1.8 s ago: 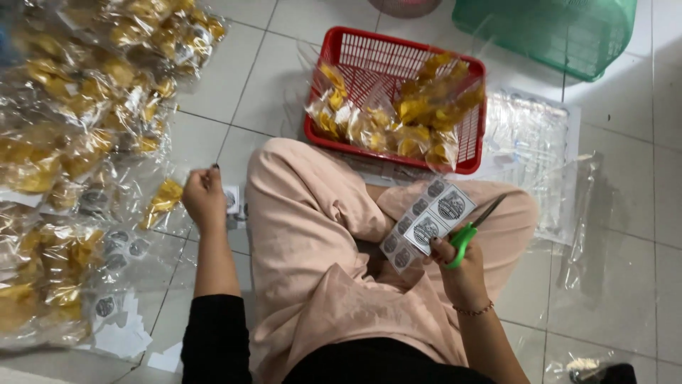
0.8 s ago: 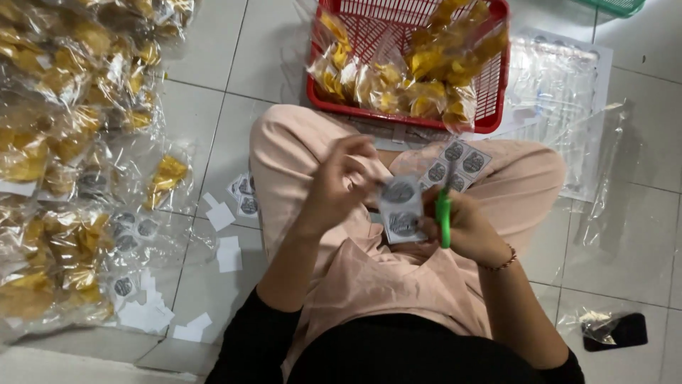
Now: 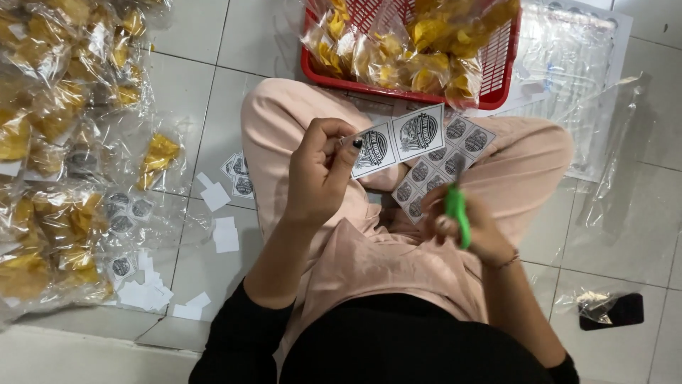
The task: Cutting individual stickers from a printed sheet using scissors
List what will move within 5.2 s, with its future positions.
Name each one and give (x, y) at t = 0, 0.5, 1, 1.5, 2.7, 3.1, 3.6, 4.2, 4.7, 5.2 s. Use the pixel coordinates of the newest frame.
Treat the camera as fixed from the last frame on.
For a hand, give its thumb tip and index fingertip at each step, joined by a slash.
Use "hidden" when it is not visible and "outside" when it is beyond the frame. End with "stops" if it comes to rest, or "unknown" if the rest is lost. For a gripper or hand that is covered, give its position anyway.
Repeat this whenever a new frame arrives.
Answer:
green-handled scissors: (456, 203) (420, 216) (420, 216) (419, 215) (418, 217) (430, 213) (429, 214) (438, 218) (424, 230) (414, 219)
two-sticker paper piece: (394, 141) (414, 159) (417, 161) (416, 160) (415, 167) (431, 172) (433, 173) (418, 190) (424, 198) (274, 129)
left hand: (357, 141)/(357, 132) (381, 158)/(380, 150) (382, 159)/(384, 150) (382, 159)/(384, 150) (393, 171)/(393, 146) (408, 177)/(412, 149) (411, 177)/(415, 153) (422, 187)/(424, 162) (427, 184)/(426, 179) (259, 110)/(254, 109)
right hand: (434, 226)/(422, 204) (412, 250)/(383, 221) (414, 249)/(382, 222) (413, 247)/(382, 225) (406, 247)/(390, 237) (425, 244)/(390, 231) (415, 239)/(401, 238) (425, 242)/(412, 236) (404, 252)/(401, 243) (397, 239)/(395, 231)

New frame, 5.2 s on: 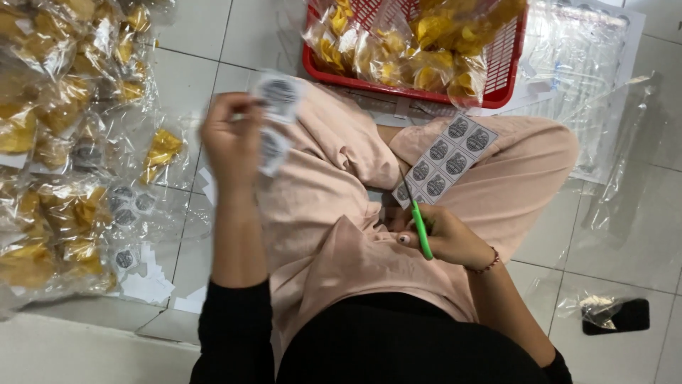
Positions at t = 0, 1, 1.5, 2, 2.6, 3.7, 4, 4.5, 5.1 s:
green-handled scissors: (416, 213) (418, 216) (524, 155) (470, 130) (444, 173) (391, 189) (393, 206) (391, 225) (397, 227)
two-sticker paper piece: (273, 123) (241, 167) (233, 163) (223, 157) stops
printed sticker sheet: (444, 162) (444, 162) (444, 162) (444, 162) (406, 197) (309, 53) (272, 30) (292, 58) (293, 63)
left hand: (258, 103)/(253, 102) (226, 156)/(225, 157) (236, 128)/(230, 112) (355, 155)/(357, 141) (412, 193)/(402, 150) (317, 98)/(306, 69) (303, 66)/(296, 49) (311, 69)/(295, 49) (322, 72)/(293, 28)
right hand: (398, 234)/(397, 225) (396, 234)/(394, 222) (494, 155)/(516, 146) (462, 153)/(483, 126) (418, 187)/(427, 166) (372, 193)/(373, 189) (377, 235)/(362, 194) (378, 260)/(359, 223) (385, 266)/(363, 225)

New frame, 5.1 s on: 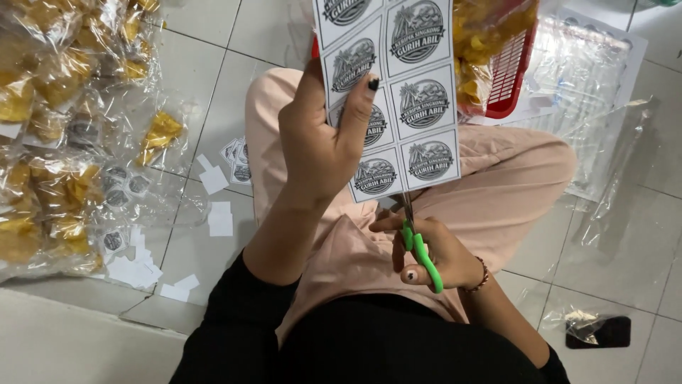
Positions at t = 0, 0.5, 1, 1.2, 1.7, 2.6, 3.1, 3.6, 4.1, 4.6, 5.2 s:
green-handled scissors: (416, 240) (417, 235) (416, 236) (416, 236) (416, 237) (415, 233) (415, 231) (422, 229) (419, 226) (428, 224) (424, 223)
printed sticker sheet: (390, 85) (398, 98) (401, 99) (399, 97) (397, 98) (396, 98) (390, 96) (406, 111) (400, 111) (417, 119) (409, 119)
left hand: (368, 85)/(346, 41) (380, 97)/(368, 65) (386, 100)/(371, 64) (386, 100)/(372, 68) (386, 102)/(372, 71) (389, 98)/(376, 68) (387, 99)/(377, 69) (405, 117)/(398, 82) (402, 115)/(392, 81) (411, 130)/(407, 102) (411, 131)/(404, 101)
right hand: (403, 277)/(380, 235) (407, 274)/(375, 229) (407, 272)/(373, 231) (409, 273)/(376, 232) (408, 273)/(374, 231) (399, 267)/(385, 251) (397, 263)/(394, 257) (407, 267)/(386, 242) (402, 256)/(392, 248) (414, 253)/(403, 244) (406, 253)/(392, 241)

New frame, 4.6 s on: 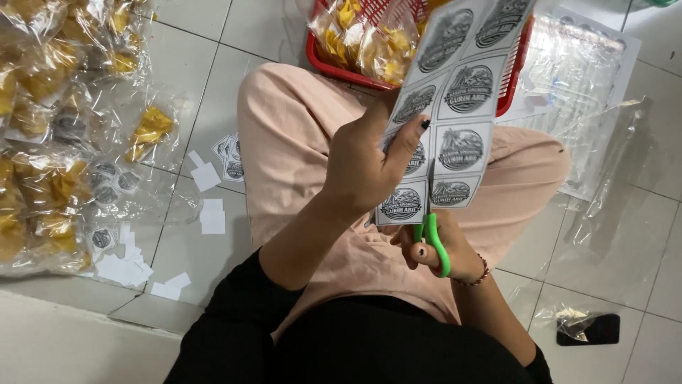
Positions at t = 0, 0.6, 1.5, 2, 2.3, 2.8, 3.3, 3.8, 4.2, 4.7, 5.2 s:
green-handled scissors: (429, 222) (426, 221) (451, 230) (423, 215) (424, 211) (429, 214) (437, 225) (440, 232) (440, 230) (457, 232) (468, 242)
printed sticker sheet: (441, 117) (437, 117) (389, 110) (415, 115) (420, 120) (435, 121) (446, 137) (454, 159) (466, 161) (482, 150) (504, 150)
left hand: (419, 126)/(416, 97) (419, 128)/(413, 96) (373, 100)/(365, 69) (401, 126)/(399, 103) (405, 131)/(402, 114) (419, 138)/(415, 122) (421, 151)/(425, 124) (432, 167)/(438, 137) (442, 174)/(448, 146) (451, 167)/(447, 124) (470, 169)/(475, 105)
right hand: (415, 252)/(403, 242) (407, 251)/(392, 238) (445, 269)/(413, 246) (430, 238)/(390, 237) (425, 234)/(392, 235) (410, 249)/(397, 237) (419, 255)/(398, 232) (418, 262)/(404, 246) (419, 258)/(412, 243) (436, 264)/(422, 263) (440, 282)/(419, 263)

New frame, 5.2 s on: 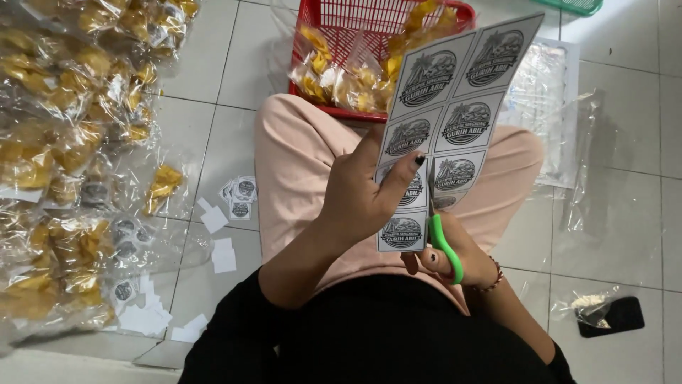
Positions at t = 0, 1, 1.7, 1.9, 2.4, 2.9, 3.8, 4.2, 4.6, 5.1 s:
green-handled scissors: (436, 226) (430, 225) (446, 220) (445, 218) (440, 221) (455, 224) (445, 223) (443, 220) (454, 226) (455, 227)
printed sticker sheet: (436, 144) (433, 146) (449, 158) (448, 159) (444, 165) (447, 187) (443, 189) (440, 190) (441, 201) (441, 204)
left hand: (416, 162)/(408, 118) (413, 162)/(409, 128) (433, 178)/(422, 124) (430, 177)/(419, 124) (427, 168)/(415, 132) (434, 177)/(434, 145) (432, 177)/(430, 146) (431, 169)/(425, 131) (438, 174)/(444, 142) (437, 181)/(440, 141)
right hand: (420, 261)/(403, 256) (404, 249)/(418, 275) (419, 236)/(430, 259) (418, 243)/(426, 263) (411, 241)/(426, 262) (432, 249)/(410, 230) (427, 247)/(424, 253) (417, 243)/(437, 259) (426, 252)/(417, 248) (427, 250)/(415, 245)

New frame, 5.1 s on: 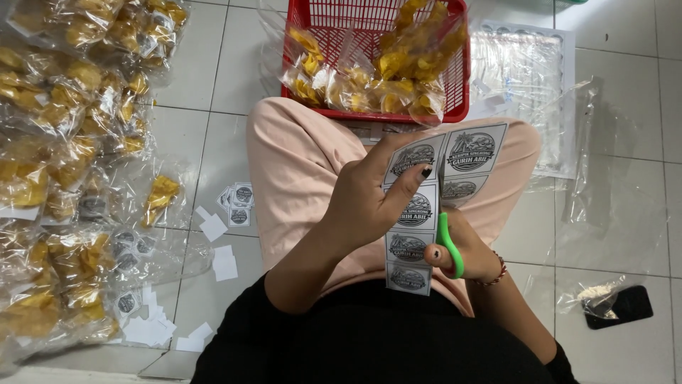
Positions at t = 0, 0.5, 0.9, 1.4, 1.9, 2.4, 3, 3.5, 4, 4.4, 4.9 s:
green-handled scissors: (443, 222) (437, 221) (434, 219) (447, 212) (443, 211) (437, 185) (414, 177) (432, 192) (492, 180) (535, 172) (514, 173)
printed sticker sheet: (426, 199) (421, 200) (418, 201) (420, 220) (416, 219) (408, 214) (384, 198) (369, 172) (390, 167) (422, 129) (373, 182)
left hand: (421, 178)/(420, 137) (415, 171)/(420, 137) (417, 175)/(417, 139) (426, 181)/(431, 144) (425, 184)/(429, 141) (419, 168)/(423, 135) (383, 155)/(379, 136) (338, 144)/(332, 129) (307, 137)/(315, 131) (373, 183)/(375, 158) (401, 185)/(390, 212)
right hand: (417, 246)/(406, 243) (411, 245)/(424, 260) (406, 248)/(422, 264) (431, 233)/(412, 234) (422, 232)/(428, 255) (423, 194)/(413, 213) (404, 175)/(396, 190) (399, 210)/(406, 202) (443, 195)/(449, 195) (475, 173)/(473, 176) (458, 187)/(466, 181)

